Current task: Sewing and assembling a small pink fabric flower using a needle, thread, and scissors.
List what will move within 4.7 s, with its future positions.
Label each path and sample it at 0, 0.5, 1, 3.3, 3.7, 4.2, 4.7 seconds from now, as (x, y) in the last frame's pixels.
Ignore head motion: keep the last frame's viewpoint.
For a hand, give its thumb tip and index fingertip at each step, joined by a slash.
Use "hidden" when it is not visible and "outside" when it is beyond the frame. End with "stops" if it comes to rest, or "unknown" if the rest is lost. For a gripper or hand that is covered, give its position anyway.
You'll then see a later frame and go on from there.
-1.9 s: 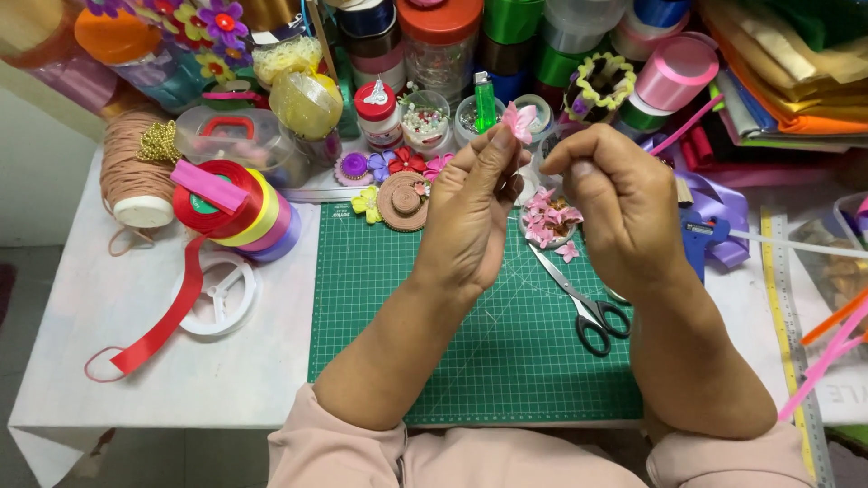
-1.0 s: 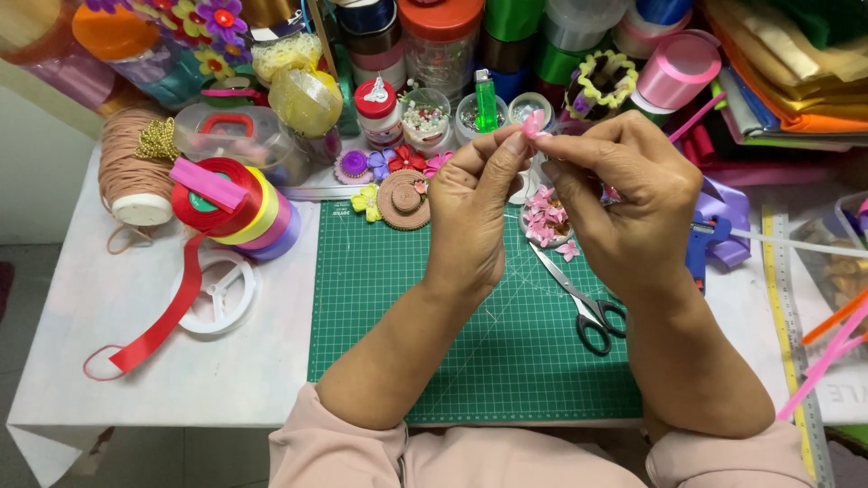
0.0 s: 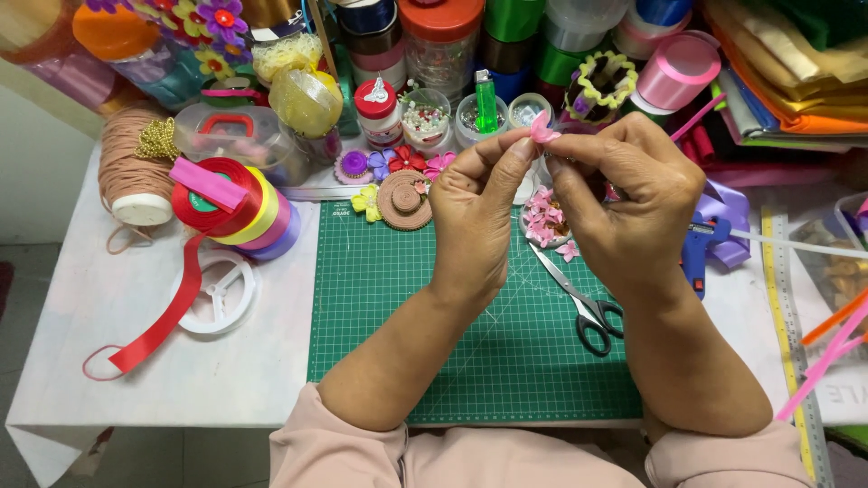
small pink fabric flower: (542, 129) (543, 131) (551, 130) (508, 106) (511, 114) (506, 108) (513, 116)
sewing needle with white thread: hidden hidden hidden (718, 362) (651, 292) (577, 215) (512, 149)
left hand: (527, 146)/(532, 127) (530, 147)/(536, 130) (537, 148)/(544, 133) (492, 123)/(499, 114) (498, 131)/(510, 120) (493, 121)/(503, 117) (500, 124)/(510, 121)
right hand: (552, 147)/(549, 132) (546, 146)/(549, 133) (549, 141)/(558, 139) (817, 425)/(769, 438) (543, 224)/(538, 199) (528, 159)/(520, 159) (516, 171)/(512, 162)

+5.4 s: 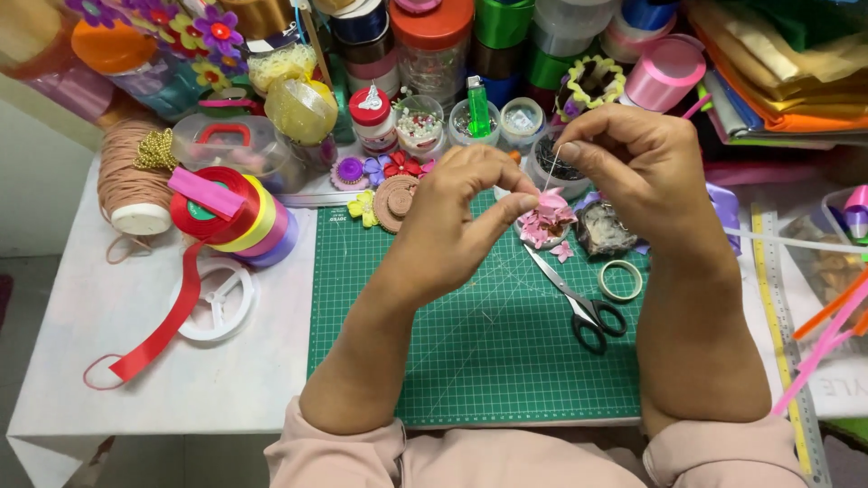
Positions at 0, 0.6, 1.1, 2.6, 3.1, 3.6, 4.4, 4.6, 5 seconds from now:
small pink fabric flower: (551, 203) (552, 202) (498, 126) (444, 95) (508, 119) (520, 122) stops
left hand: (535, 200)/(533, 197) (537, 198)/(533, 200) (489, 132)/(499, 139) (435, 115)/(443, 115) (498, 136)/(505, 132) (505, 141)/(516, 134) stops
right hand: (554, 144)/(551, 141) (547, 161)/(535, 173) (518, 156)/(499, 159) (608, 126)/(634, 131) (520, 147)/(520, 143) (527, 145)/(524, 132) (530, 150)/(524, 135) (528, 148)/(522, 133) (522, 147)/(521, 133)

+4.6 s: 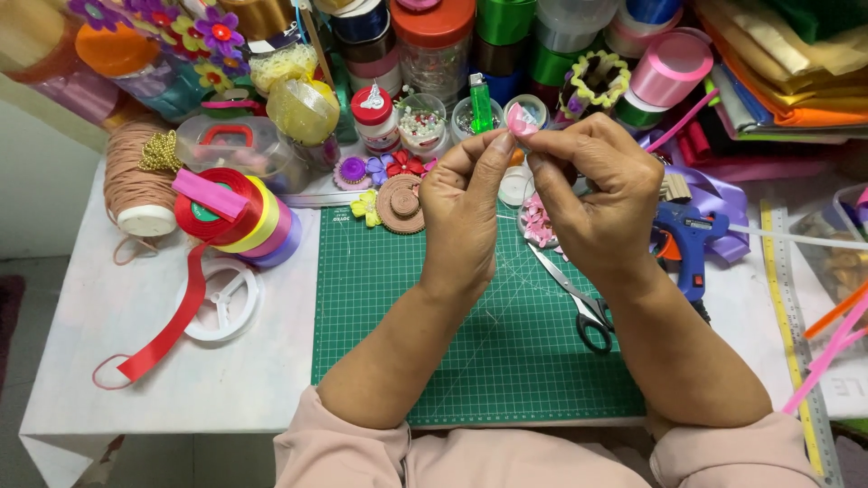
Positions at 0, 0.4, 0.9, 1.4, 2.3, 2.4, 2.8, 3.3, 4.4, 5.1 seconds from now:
small pink fabric flower: (522, 121) (520, 121) (526, 125) (528, 128) (551, 142) (554, 144) (564, 149) (547, 141) (529, 122) (532, 124)
sewing needle with white thread: hidden hidden hidden (531, 153) (554, 138) (559, 138) (710, 165) hidden (515, 174) (520, 180)
left hand: (509, 140)/(516, 130) (506, 138)/(516, 128) (516, 145)/(526, 137) (522, 141)/(529, 138) (547, 159)/(542, 156) (550, 162)/(545, 159) (549, 162)/(543, 161) (531, 151)/(523, 154) (512, 141)/(522, 129) (517, 144)/(526, 134)
right hand: (530, 146)/(524, 130) (524, 145)/(523, 131) (525, 144)/(531, 139) (533, 151)/(537, 156) (556, 138)/(567, 138) (563, 135)/(570, 144) (750, 148)/(747, 150) (787, 288)/(808, 294) (533, 145)/(533, 125) (539, 146)/(537, 125)

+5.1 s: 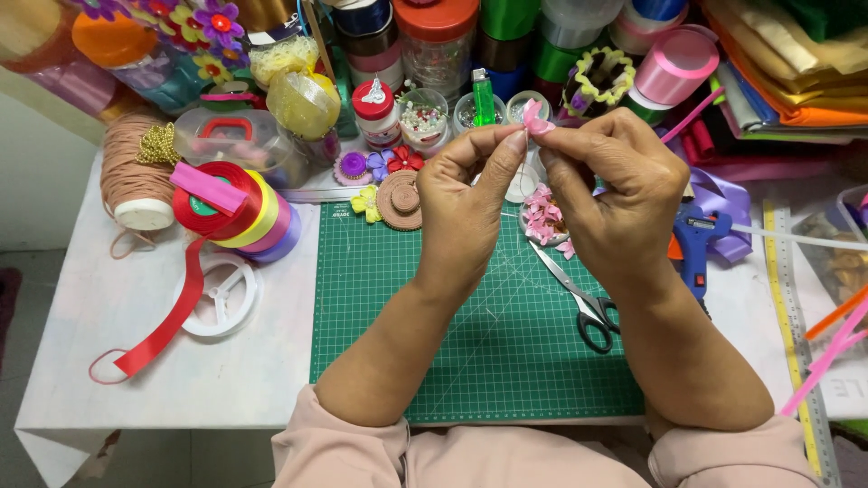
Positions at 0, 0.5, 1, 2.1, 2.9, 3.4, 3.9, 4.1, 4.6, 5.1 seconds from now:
small pink fabric flower: (536, 119) (540, 126) (540, 125) (548, 126) (582, 160) (561, 149) (549, 146) (526, 115) (475, 162) (481, 205)
left hand: (520, 140)/(529, 130) (524, 143)/(529, 137) (525, 145)/(527, 138) (532, 147)/(535, 144) (568, 172)/(561, 168) (548, 160)/(539, 158) (534, 156)/(525, 156) (511, 135)/(509, 136) (471, 175)/(476, 176) (471, 211)/(473, 211)
right hand: (543, 142)/(541, 121) (545, 143)/(540, 131) (546, 144)/(537, 129) (547, 143)/(549, 151) (632, 116)/(624, 129) (820, 262)/(865, 252) outside/(843, 366) (865, 289)/(844, 323) (619, 300)/(613, 297) (597, 321)/(600, 309)

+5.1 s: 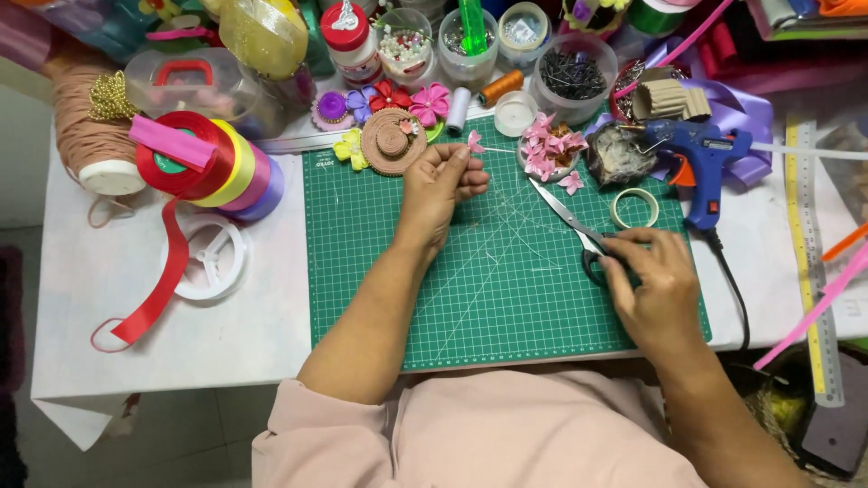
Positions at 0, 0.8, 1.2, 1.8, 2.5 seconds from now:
small pink fabric flower: (475, 142) (490, 148) (490, 149) (504, 159) (505, 162)
black-handled scissors: (583, 233) (586, 230) (574, 229) (549, 230) (547, 229)
left hand: (464, 149)/(467, 149) (479, 157)/(485, 157) (479, 157)/(487, 159) (491, 164)/(500, 162) (492, 166)/(500, 161)
right hand: (602, 259)/(605, 246) (627, 271)/(637, 247) (603, 275)/(617, 265) (569, 276)/(582, 276) (571, 271)/(579, 274)

